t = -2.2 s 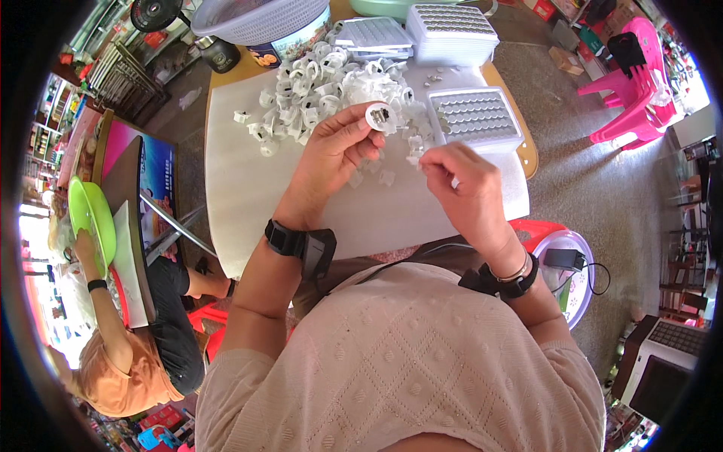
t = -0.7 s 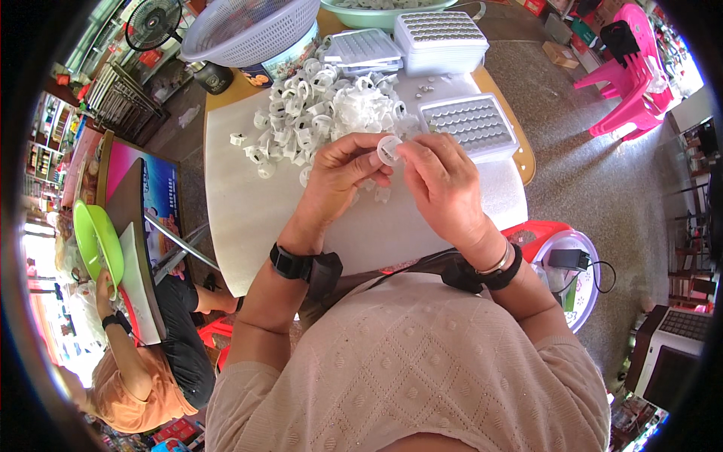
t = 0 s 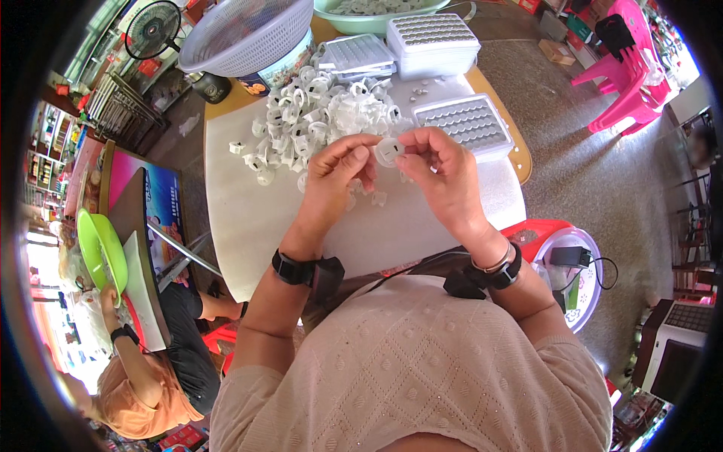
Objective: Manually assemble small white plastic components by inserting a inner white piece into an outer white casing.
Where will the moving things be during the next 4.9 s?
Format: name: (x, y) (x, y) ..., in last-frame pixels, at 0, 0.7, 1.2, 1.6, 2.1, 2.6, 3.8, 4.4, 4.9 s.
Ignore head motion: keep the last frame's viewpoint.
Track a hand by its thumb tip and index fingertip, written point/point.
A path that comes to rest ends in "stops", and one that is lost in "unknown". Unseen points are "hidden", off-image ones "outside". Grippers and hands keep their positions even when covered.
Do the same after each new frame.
white round plastic casing: (389, 151) (375, 156) (359, 12) hidden hidden hidden hidden hidden hidden
white round plastic casing: hidden hidden hidden (307, 181) (326, 177) (396, 170) (395, 143) (403, 157) (397, 146)
small translucent plastic insert: (391, 150) (376, 154) hidden hidden hidden hidden hidden hidden hidden
left hand: (369, 156)/(376, 137) (367, 161)/(371, 147) (346, 23)/(349, 12) (312, 134)/(312, 128) (314, 185)/(313, 173) (382, 179)/(393, 159) (378, 146)/(397, 130) (389, 156)/(407, 141) (382, 147)/(399, 135)
right hand: (400, 162)/(403, 143) (390, 164)/(392, 153) (406, 192)/(403, 186) (409, 190)/(406, 185) (409, 195)/(406, 188) (410, 175)/(409, 168) (444, 135)/(442, 134) (416, 163)/(422, 150) (452, 137)/(455, 133)

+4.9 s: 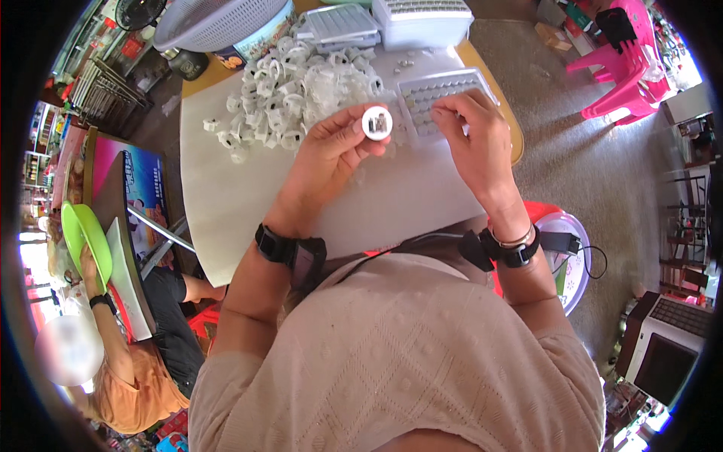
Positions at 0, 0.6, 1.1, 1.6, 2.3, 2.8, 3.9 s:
white round plastic casing: (377, 122) (382, 134) (384, 143) (389, 153) (384, 139) (376, 137) (318, 131)
left hand: (361, 122)/(380, 110) (367, 133)/(386, 114) (374, 138)/(390, 112) (380, 148)/(400, 128) (373, 133)/(388, 118) (369, 129)/(385, 120) (298, 136)/(318, 129)
right hand: (438, 113)/(442, 109) (404, 136)/(404, 130) (399, 142)/(400, 130) (403, 150)/(402, 138) (394, 148)/(394, 116) (383, 151)/(387, 134) (370, 172)/(369, 163)

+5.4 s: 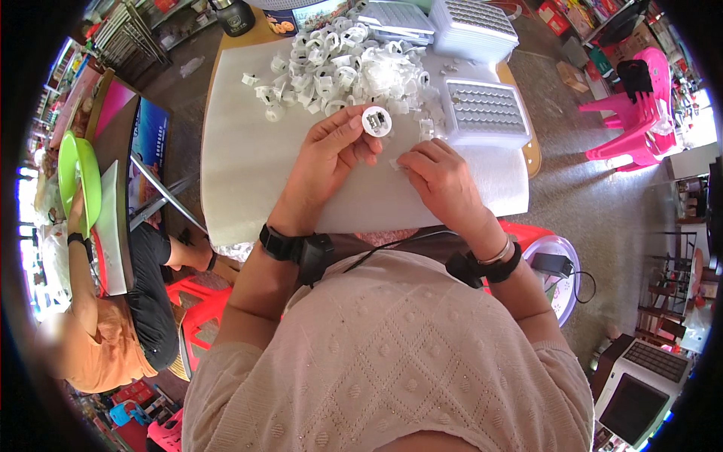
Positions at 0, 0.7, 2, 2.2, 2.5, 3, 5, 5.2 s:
white round plastic casing: (376, 121) (390, 132) (389, 140) hidden hidden hidden hidden hidden
white round plastic casing: hidden hidden hidden hidden (337, 105) (338, 106) (426, 116) (421, 112)
small translucent plastic insert: (396, 164) (395, 132) (390, 140) hidden hidden hidden hidden hidden
left hand: (354, 117)/(376, 108) (372, 130)/(390, 120) (385, 143)/(383, 136) (396, 58)/(402, 55) (367, 25)/(368, 20) (328, 104)/(329, 91) (407, 113)/(422, 114) (404, 110)/(420, 112)
right hand: (417, 170)/(406, 162) (418, 142)/(417, 134) (409, 153)/(412, 142) (409, 158)/(407, 150) (415, 160)/(410, 152) (414, 167)/(410, 158) (463, 102)/(463, 103) (460, 110)/(461, 107)

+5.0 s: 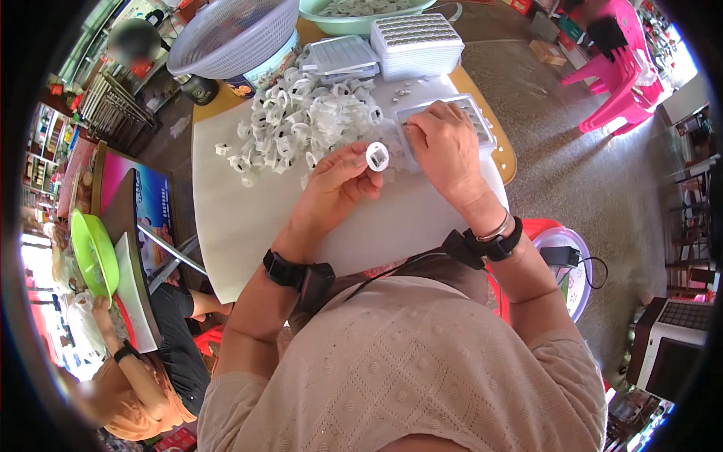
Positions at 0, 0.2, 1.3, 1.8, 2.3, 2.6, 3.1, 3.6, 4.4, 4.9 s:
white round plastic casing: (377, 156) (371, 154) (381, 171) (376, 161) (372, 157) (371, 156) (376, 168) (377, 163) stops
left hand: (359, 157)/(377, 151) (356, 155)/(375, 150) (364, 167)/(386, 163) (361, 157)/(384, 157) (357, 154)/(379, 151) (356, 156)/(378, 151) (364, 166)/(386, 160) (359, 160)/(381, 157) stops
right hand: (417, 128)/(418, 128) (414, 137)/(414, 134) (432, 115)/(433, 110) (412, 116)/(411, 118) (387, 160)/(389, 154) (386, 160)/(386, 153) (390, 167)/(388, 160) (391, 163)/(385, 144) (386, 176)/(380, 146) (382, 177)/(375, 152)

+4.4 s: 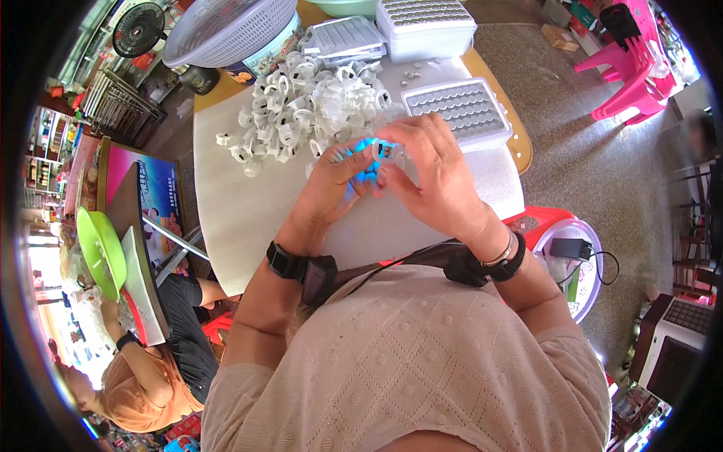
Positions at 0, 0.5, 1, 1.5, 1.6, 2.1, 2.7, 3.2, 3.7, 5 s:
white round plastic casing: (384, 150) (383, 150) (385, 154) (385, 135) (376, 137) (349, 121) (347, 119) (343, 118) (345, 119) (377, 139)
small translucent plastic insert: hidden hidden hidden hidden hidden hidden hidden (381, 193) (379, 190) (379, 144)
left hand: (366, 146)/(384, 150) (368, 145)/(388, 147) (373, 145)/(392, 141) (366, 140)/(386, 127) (359, 140)/(380, 126) (335, 132)/(358, 129) (330, 128)/(351, 122) (328, 130)/(341, 125) (330, 131)/(344, 126) (357, 144)/(376, 134)
right hand: (396, 166)/(389, 134) (391, 166)/(383, 141) (391, 168)/(383, 140) (398, 138)/(395, 134) (393, 139)/(389, 135) (408, 176)/(407, 173) (405, 181)/(403, 172) (402, 182)/(401, 176) (381, 195)/(380, 187) (400, 157)/(400, 149)

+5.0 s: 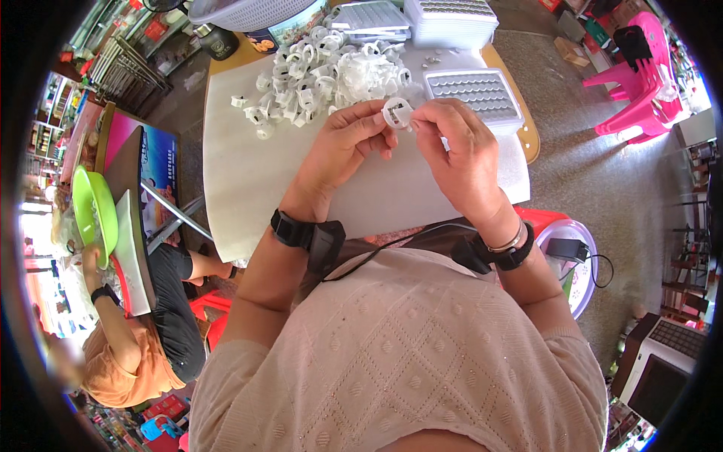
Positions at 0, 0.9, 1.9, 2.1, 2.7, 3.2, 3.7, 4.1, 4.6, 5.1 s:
white plastic button-cell tray: (472, 98) (472, 98) (472, 98) (472, 98) (472, 98) (470, 93) (450, 72) (361, 14) outside (367, 10)
left hand: (377, 113)/(396, 108) (392, 123)/(407, 118) (394, 123)/(396, 108) (394, 122)/(397, 107) (378, 22)/(385, 10) (420, 75)/(412, 64) (385, 70)/(387, 70) (308, 46)/(309, 47) (315, 7)/outside (324, 33)/(323, 32)
right hand: (420, 127)/(423, 118) (423, 125)/(426, 109) (412, 124)/(414, 107) (413, 124)/(415, 108) (450, 127)/(451, 115) (515, 137)/(515, 131) (510, 144)/(510, 137) (499, 145)/(500, 140) (498, 151)/(499, 147) (494, 152)/(496, 148)

